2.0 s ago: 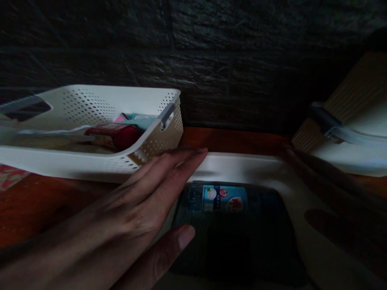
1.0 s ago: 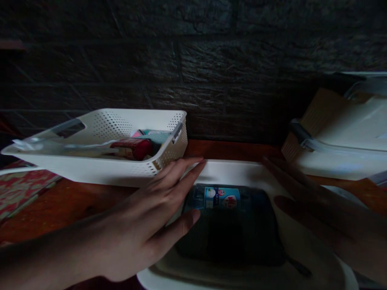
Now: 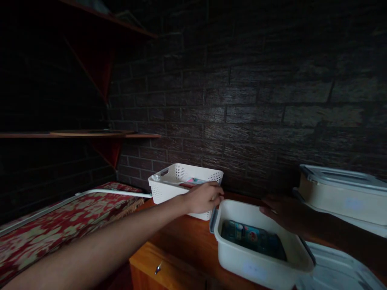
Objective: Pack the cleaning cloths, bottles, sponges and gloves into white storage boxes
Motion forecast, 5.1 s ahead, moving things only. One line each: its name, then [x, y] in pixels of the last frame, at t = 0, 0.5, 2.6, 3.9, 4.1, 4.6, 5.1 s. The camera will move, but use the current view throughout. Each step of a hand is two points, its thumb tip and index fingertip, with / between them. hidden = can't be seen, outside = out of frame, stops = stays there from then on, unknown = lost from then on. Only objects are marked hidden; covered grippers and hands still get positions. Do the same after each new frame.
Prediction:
white fabric glove: hidden hidden [260, 181] [259, 182] [259, 188] [256, 193] [267, 194]
left hand: [219, 197]/[222, 198] [179, 179]/[178, 176] [254, 183]/[254, 171] [242, 161]/[242, 172] [245, 161]/[244, 173] [244, 163]/[240, 174] [261, 174]/[258, 183]
right hand: [262, 208]/[259, 204] [207, 182]/[211, 182] [265, 173]/[267, 181] [282, 164]/[281, 178] [279, 165]/[278, 178] [273, 167]/[273, 178] [272, 166]/[269, 175]

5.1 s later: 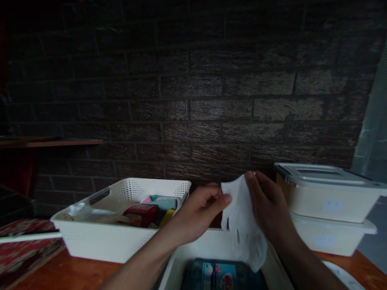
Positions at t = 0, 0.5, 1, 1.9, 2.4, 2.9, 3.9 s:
white fabric glove: [243, 219] [230, 210] [233, 213] [221, 197] [219, 203] [207, 191] [206, 193]
left hand: [231, 192]/[229, 206] [218, 181]/[217, 192] [220, 180]/[225, 186] [216, 181]/[216, 183] [208, 177]/[215, 180] [190, 163]/[192, 166] [190, 166]/[194, 174]
right hand: [245, 175]/[243, 188] [236, 183]/[229, 195] [238, 180]/[228, 189] [230, 188]/[226, 197] [227, 199]/[234, 221] [232, 189]/[231, 219] [217, 232]/[211, 230]

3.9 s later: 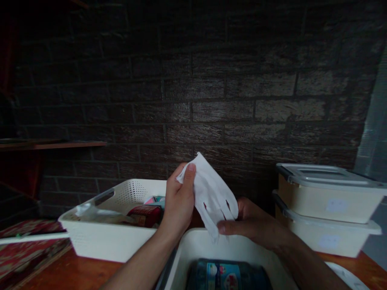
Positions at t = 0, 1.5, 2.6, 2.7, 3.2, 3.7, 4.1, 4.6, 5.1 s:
white fabric glove: [210, 193] [211, 200] [225, 219] [226, 211] [224, 213] [229, 210] [230, 209] [235, 205] [233, 204]
left hand: [194, 166]/[198, 175] [196, 167]/[198, 173] [224, 189]/[227, 201] [220, 184]/[227, 197] [222, 185]/[221, 204] [221, 183]/[218, 205] [222, 186]/[225, 183] [238, 198]/[238, 204] [236, 198]/[235, 201]
right hand: [221, 231]/[216, 229] [226, 258]/[228, 237] [224, 213]/[221, 217] [235, 195]/[234, 193] [243, 179]/[245, 199] [239, 183]/[236, 197] [226, 197]/[222, 200] [240, 182]/[236, 190] [231, 188]/[231, 197]

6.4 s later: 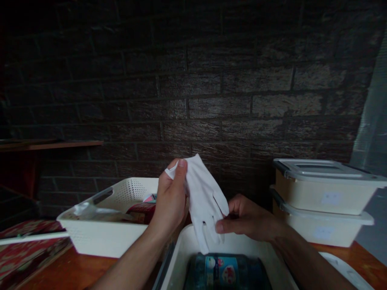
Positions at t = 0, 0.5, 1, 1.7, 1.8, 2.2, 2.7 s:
white fabric glove: [203, 197] [205, 200] [196, 185] [189, 177] [192, 177] [201, 185] [215, 198]
left hand: [187, 161]/[188, 172] [189, 162]/[191, 169] [177, 156]/[179, 165] [174, 154]/[176, 163] [180, 157]/[183, 164] [188, 161]/[189, 168] [207, 170]/[208, 178]
right hand: [218, 231]/[220, 236] [217, 225]/[211, 222] [219, 217]/[221, 229] [217, 211]/[218, 225] [215, 209]/[216, 219] [213, 231]/[216, 241] [235, 228]/[220, 192]

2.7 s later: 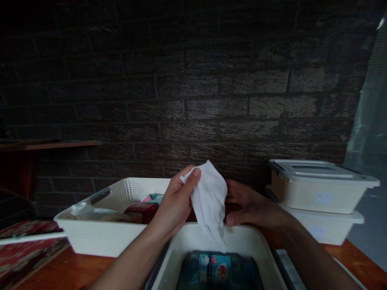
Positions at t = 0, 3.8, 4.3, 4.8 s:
white fabric glove: [209, 198] [219, 280] stops
left hand: [202, 170]/[204, 178] [197, 253]/[197, 225] unknown
right hand: [229, 227]/[216, 192] [243, 261]/[239, 224] outside/[242, 237] [256, 281]/[238, 245]

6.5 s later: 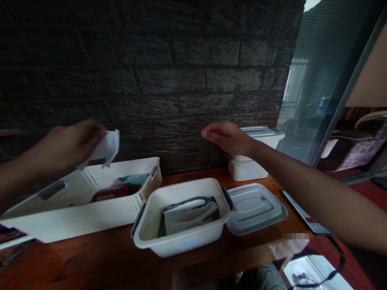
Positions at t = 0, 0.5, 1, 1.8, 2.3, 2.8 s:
white fabric glove: [153, 183] [192, 174] [185, 175] [190, 168] [183, 182] [177, 177]
right hand: [203, 135]/[202, 139] [184, 147]/[183, 144] [189, 153]/[188, 151] [197, 139]/[199, 144] [182, 147]/[184, 152] [176, 149]/[175, 145]

